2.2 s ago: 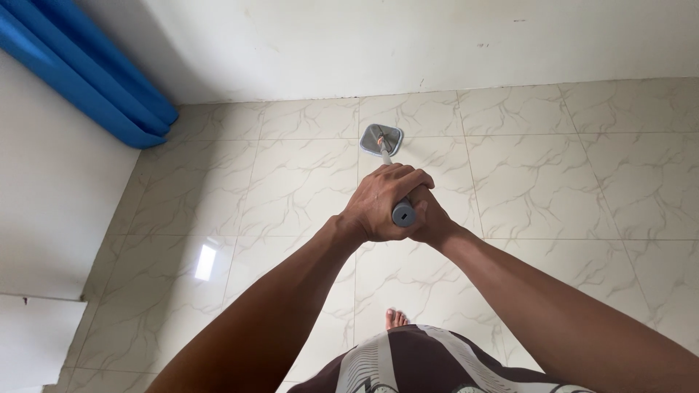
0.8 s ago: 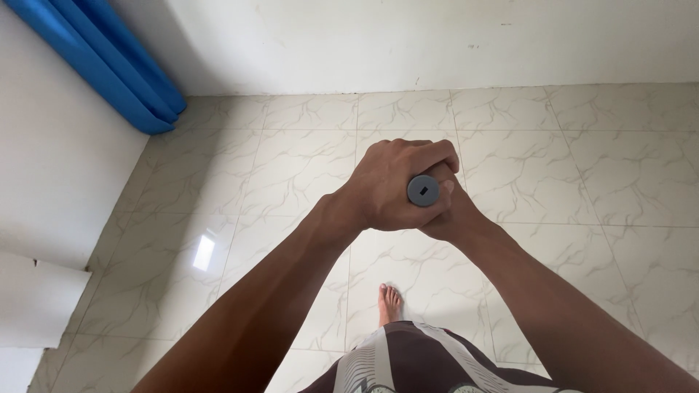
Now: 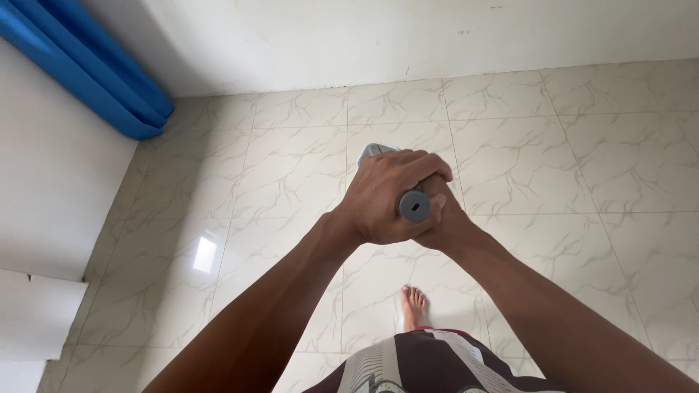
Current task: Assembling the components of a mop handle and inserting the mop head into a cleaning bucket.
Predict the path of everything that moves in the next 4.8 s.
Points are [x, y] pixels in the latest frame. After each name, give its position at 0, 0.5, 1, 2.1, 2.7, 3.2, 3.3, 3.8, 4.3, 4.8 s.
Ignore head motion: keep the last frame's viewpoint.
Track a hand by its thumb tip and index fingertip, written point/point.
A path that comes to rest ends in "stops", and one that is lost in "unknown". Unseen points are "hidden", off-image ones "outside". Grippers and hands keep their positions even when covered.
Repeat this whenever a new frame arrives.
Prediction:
flat mop with grey handle: [414, 205] [432, 163] [436, 172] [427, 171] [452, 154] [451, 150] [444, 152] [442, 172] [458, 188] [480, 219]
left hand: [439, 206]/[441, 183] [456, 149]/[458, 132] [460, 163]/[460, 145] [444, 160]/[451, 144] [473, 142]/[475, 129] [476, 139]/[483, 121] [466, 144]/[474, 124] [463, 160]/[470, 140] [480, 184]/[483, 163] [518, 229]/[524, 199]
right hand: [387, 206]/[393, 195] [419, 163]/[416, 148] [414, 175]/[413, 141] [413, 171]/[407, 161] [418, 165]/[420, 147] [428, 157]/[436, 155] [429, 162]/[434, 156] [430, 179]/[432, 159] [432, 192]/[433, 167] [437, 217]/[446, 221]

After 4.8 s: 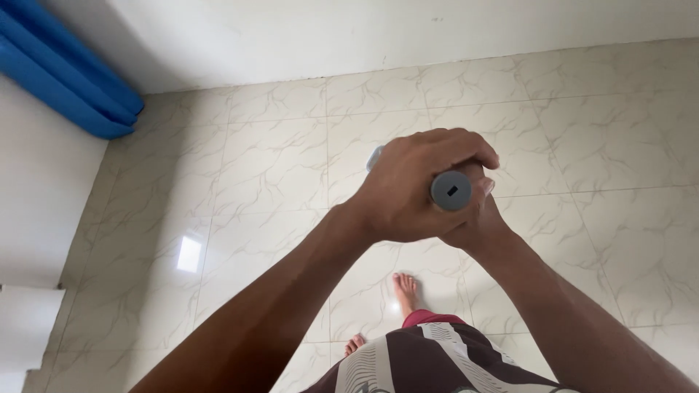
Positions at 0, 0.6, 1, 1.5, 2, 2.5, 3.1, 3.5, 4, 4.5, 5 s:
flat mop with grey handle: [450, 190] [462, 130] [471, 116] [503, 130] [563, 170] [587, 178] [534, 107] [532, 86] [547, 88] [598, 76] [688, 98]
left hand: [482, 193]/[488, 165] [484, 114]/[493, 97] [501, 92]/[506, 79] [529, 116]/[534, 97] [608, 169]/[604, 148] [653, 183]/[638, 157] [569, 89]/[571, 73] [568, 61]/[572, 49] [587, 64]/[589, 52] [635, 63]/[630, 52] outside
right hand: [411, 193]/[420, 197] [444, 133]/[448, 114] [457, 124]/[459, 120] [477, 136]/[479, 110] [504, 184]/[511, 173] [524, 189]/[537, 187] [504, 114]/[504, 100] [506, 97]/[507, 87] [517, 97]/[517, 80] [558, 86]/[558, 66] [620, 121]/[634, 122]

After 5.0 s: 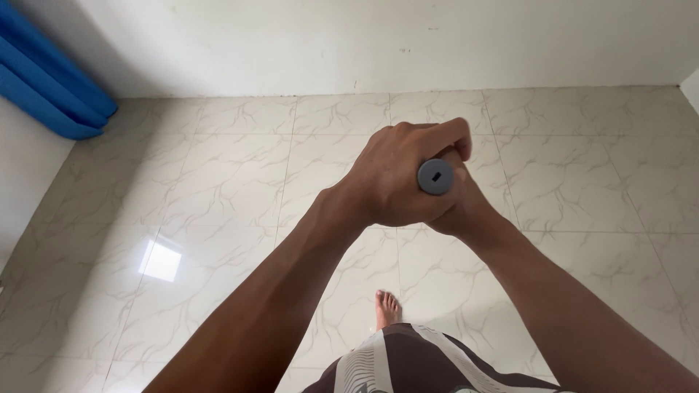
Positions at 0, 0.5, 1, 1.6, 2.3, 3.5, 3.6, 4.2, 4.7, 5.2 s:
flat mop with grey handle: [435, 176] [422, 220] [422, 157] [426, 166] [443, 258] [629, 232] [629, 229] [504, 150] [499, 121] [604, 158]
left hand: [451, 180]/[453, 164] [443, 216]/[446, 195] [440, 140]/[446, 125] [443, 153]/[449, 137] [468, 270]/[463, 246] [692, 229]/[673, 209] [685, 225]/[675, 202] [533, 135]/[538, 121] [523, 111]/[525, 102] [646, 154]/[644, 141]
right hand: [397, 188]/[405, 192] [389, 217]/[398, 195] [411, 163]/[414, 149] [410, 172]/[415, 148] [402, 261]/[407, 254] [564, 227]/[571, 220] [571, 220]/[576, 203] [476, 147]/[477, 126] [470, 128]/[474, 116] [548, 164]/[556, 161]

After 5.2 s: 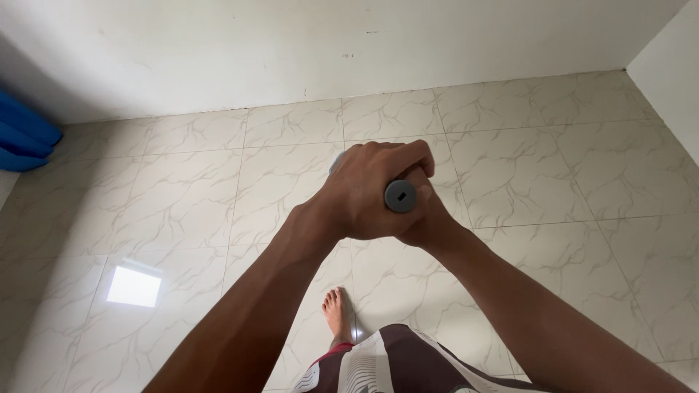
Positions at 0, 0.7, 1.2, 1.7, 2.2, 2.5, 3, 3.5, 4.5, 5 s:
flat mop with grey handle: [400, 195] [376, 171] [358, 175] [388, 181] [411, 249] [391, 269] [374, 291] [358, 267] [422, 161] [427, 215]
left hand: [415, 196]/[416, 181] [398, 170]/[402, 148] [368, 163]/[376, 148] [407, 183]/[411, 165] [444, 254]/[443, 228] [409, 272]/[416, 248] [387, 312]/[387, 287] [369, 272]/[372, 249] [440, 146]/[446, 132] [453, 213]/[452, 192]
right hand: [365, 200]/[372, 196] [349, 174]/[356, 172] [346, 178]/[349, 160] [361, 187]/[366, 178] [379, 246]/[387, 246] [371, 260]/[371, 239] [337, 284]/[343, 279] [336, 259]/[342, 241] [412, 168]/[412, 159] [401, 209]/[403, 198]

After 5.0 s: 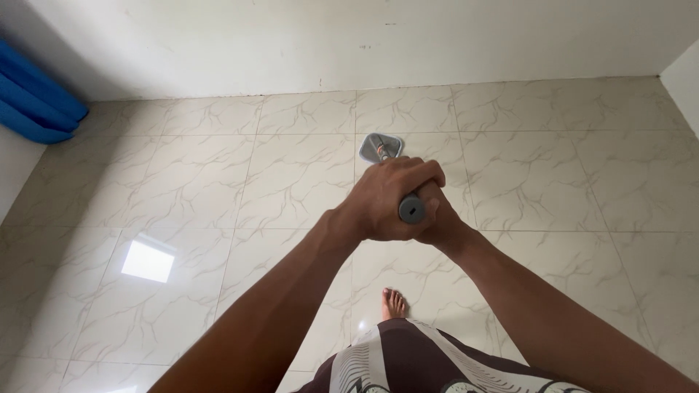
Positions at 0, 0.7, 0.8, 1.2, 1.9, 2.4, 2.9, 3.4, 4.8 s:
flat mop with grey handle: [411, 209] [414, 288] [416, 274] [403, 247] [414, 231] [457, 295] [442, 255] [468, 165] [547, 128]
left hand: [431, 207]/[433, 186] [449, 321]/[447, 289] [441, 286]/[449, 266] [416, 248]/[427, 225] [427, 230]/[435, 215] [510, 341]/[516, 306] [465, 255]/[488, 236] [496, 157]/[502, 140] [600, 113]/[594, 100]
right hand: [389, 201]/[391, 191] [373, 280]/[386, 278] [377, 269]/[389, 264] [383, 236]/[386, 228] [395, 226]/[394, 212] [407, 281]/[416, 273] [411, 248]/[418, 246] [446, 165]/[442, 157] [512, 131]/[521, 129]

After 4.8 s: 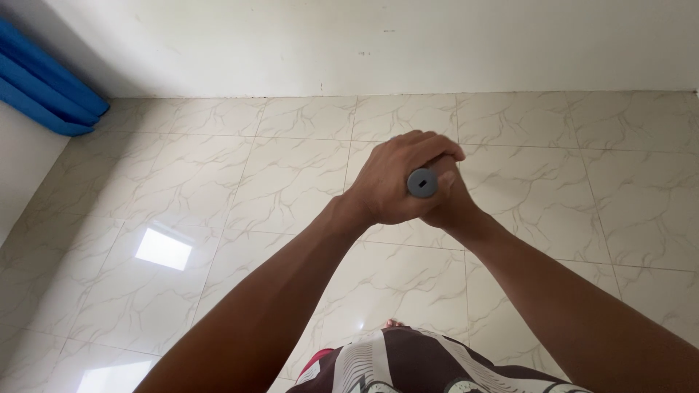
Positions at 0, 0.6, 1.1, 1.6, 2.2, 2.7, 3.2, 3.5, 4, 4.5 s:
flat mop with grey handle: [422, 182] [420, 257] outside outside [459, 265] [495, 229] [525, 274] [566, 382] outside [534, 298]
left hand: [447, 179]/[454, 160] [437, 260]/[447, 241] outside outside [487, 265]/[496, 244] [532, 228]/[538, 209] [575, 293]/[573, 269] outside outside [584, 302]/[586, 280]
right hand: [404, 177]/[411, 176] [417, 242]/[420, 230] [393, 375]/[403, 367] outside [443, 254]/[448, 230] [476, 228]/[481, 216] [488, 268]/[496, 252] [507, 348]/[516, 343] outside [502, 282]/[502, 267]

